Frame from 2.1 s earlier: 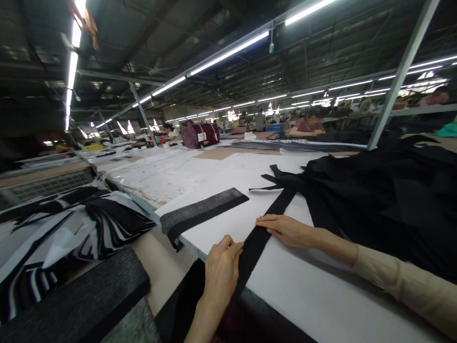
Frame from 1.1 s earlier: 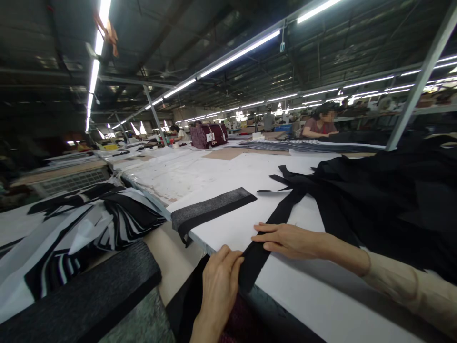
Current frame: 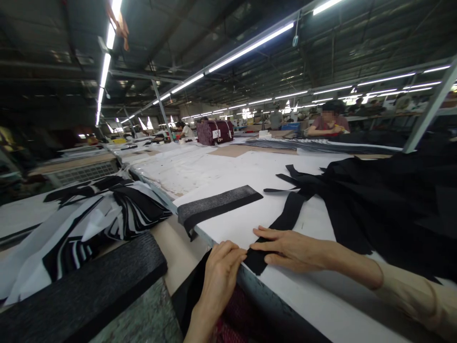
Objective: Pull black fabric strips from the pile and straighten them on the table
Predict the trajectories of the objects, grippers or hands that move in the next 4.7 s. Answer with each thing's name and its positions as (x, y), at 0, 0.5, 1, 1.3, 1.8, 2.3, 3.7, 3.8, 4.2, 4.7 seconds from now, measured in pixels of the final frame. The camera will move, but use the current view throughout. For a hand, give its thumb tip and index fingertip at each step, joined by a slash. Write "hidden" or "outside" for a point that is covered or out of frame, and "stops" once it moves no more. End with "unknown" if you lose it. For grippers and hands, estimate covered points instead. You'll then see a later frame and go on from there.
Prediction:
black fabric strip: (284, 222) (282, 223) (293, 228) hidden (338, 245) (388, 240) stops
black fabric strip with grey facing: (218, 203) (218, 203) (218, 203) (218, 203) (217, 203) (221, 213) (190, 233) (186, 235) (244, 267) (270, 239)
stack of black and grey strips: (218, 206) (218, 206) (218, 206) (218, 206) (217, 205) (221, 215) (227, 210) stops
left hand: (241, 252)/(248, 255) (239, 254)/(245, 260) (223, 258)/(229, 263) (250, 255)/(255, 245) (242, 210)/(244, 205) (251, 213)/(255, 213) unknown
right hand: (268, 259)/(250, 247) (269, 260)/(250, 248) (260, 279)/(241, 260) (261, 243)/(246, 236) (282, 221)/(273, 209) unknown

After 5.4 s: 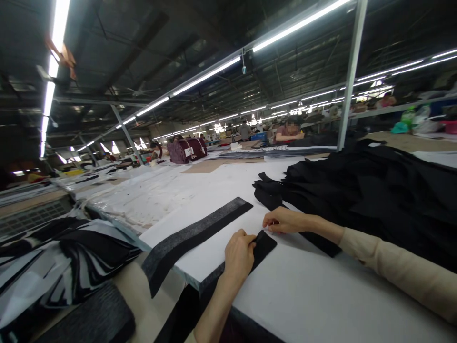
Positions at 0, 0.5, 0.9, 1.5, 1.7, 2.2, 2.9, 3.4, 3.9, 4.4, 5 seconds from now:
black fabric strip with grey facing: (220, 275) (218, 277) (216, 278) (217, 277) (219, 272) (241, 262) (231, 277) (240, 261) (242, 257) (244, 255) (236, 268)
left hand: (252, 243)/(259, 240) (253, 244)/(259, 240) (248, 243)/(257, 238) (247, 245)/(257, 250) (251, 238)/(260, 242) (231, 252)/(242, 252) (218, 266)/(229, 267) (230, 251)/(239, 252) (234, 249)/(239, 250) (231, 257)/(236, 258) (219, 274)/(226, 272)
right hand: (270, 229)/(264, 230) (267, 229)/(263, 233) (268, 231)/(266, 235) (274, 225)/(265, 230) (270, 223)/(258, 225) (271, 230)/(259, 233) (271, 243)/(243, 245) (272, 227)/(246, 231) (264, 230)/(247, 230) (268, 236)/(239, 242) (262, 245)/(233, 251)

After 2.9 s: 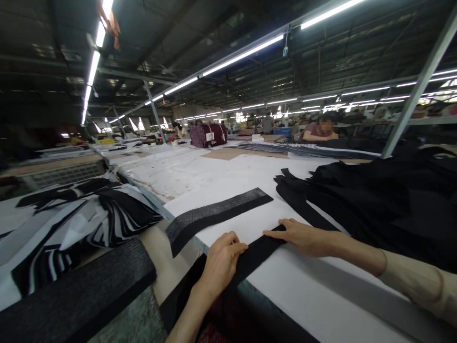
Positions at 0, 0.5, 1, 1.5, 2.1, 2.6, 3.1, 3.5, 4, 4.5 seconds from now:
black fabric strip with grey facing: (250, 258) (258, 247) (261, 243) (265, 243) (257, 251) (260, 247) (267, 232) (264, 240) (264, 238) (270, 237)
left hand: (241, 246)/(250, 249) (252, 236)/(259, 238) (255, 235)/(259, 236) (252, 240)/(256, 243) (240, 253)/(246, 253) (234, 257)/(242, 257) (256, 229)/(258, 232) (238, 245)/(247, 246) (236, 245)/(244, 247) (253, 238)/(257, 243)
right hand: (293, 237)/(263, 233) (295, 223)/(266, 221) (287, 224)/(268, 221) (292, 230)/(260, 229) (284, 237)/(254, 236) (270, 246)/(246, 244) (287, 228)/(259, 224) (290, 233)/(257, 229) (286, 233)/(253, 225) (285, 236)/(260, 230)

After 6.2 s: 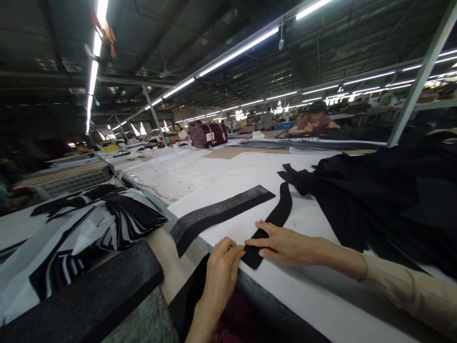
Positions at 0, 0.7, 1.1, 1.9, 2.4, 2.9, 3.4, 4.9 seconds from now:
black fabric strip with grey facing: (279, 214) (279, 214) (282, 215) (283, 214) (286, 213) (316, 251) (408, 275) (408, 275)
left hand: (240, 250)/(247, 251) (236, 253)/(244, 258) (236, 247)/(239, 250) (237, 252)/(243, 256) (237, 268)/(245, 252) (288, 295)/(282, 299) (242, 215)/(244, 209) (253, 211)/(256, 209)
right hand: (262, 252)/(247, 242) (257, 261)/(244, 246) (256, 267)/(243, 249) (258, 265)/(245, 249) (259, 267)/(245, 249) (262, 227)/(263, 211) (263, 262)/(246, 245) (285, 201)/(278, 201)

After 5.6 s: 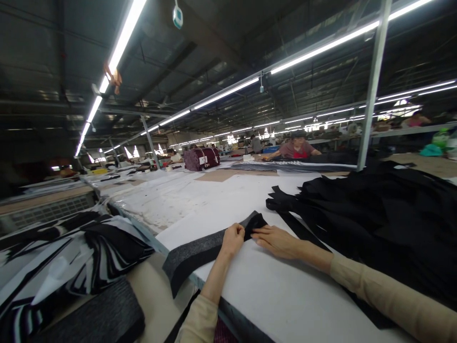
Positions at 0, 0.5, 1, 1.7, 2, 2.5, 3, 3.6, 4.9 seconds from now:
black fabric strip with grey facing: (210, 247) hidden hidden (265, 271) (237, 284) (236, 282) (236, 283) (232, 285) (260, 272)
stack of black and grey strips: (210, 252) (215, 242) stops
right hand: (259, 241)/(252, 236) (262, 239)/(256, 232) (262, 238)/(257, 231) (275, 256)/(260, 247) (284, 248)/(276, 244) (288, 244)/(281, 248) (284, 244)/(282, 247) (285, 248)/(286, 254) (292, 255)/(266, 252)

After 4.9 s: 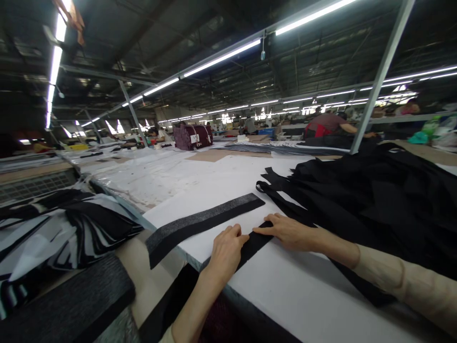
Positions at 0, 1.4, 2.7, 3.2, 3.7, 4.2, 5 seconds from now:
black fabric strip with grey facing: (248, 248) (244, 247) (240, 254) (248, 242) stops
left hand: (240, 239)/(249, 242) (240, 235)/(244, 237) (220, 258)/(229, 255) (239, 238)/(242, 240) (228, 245)/(236, 246) (225, 250)/(232, 250) (220, 257)/(227, 258)

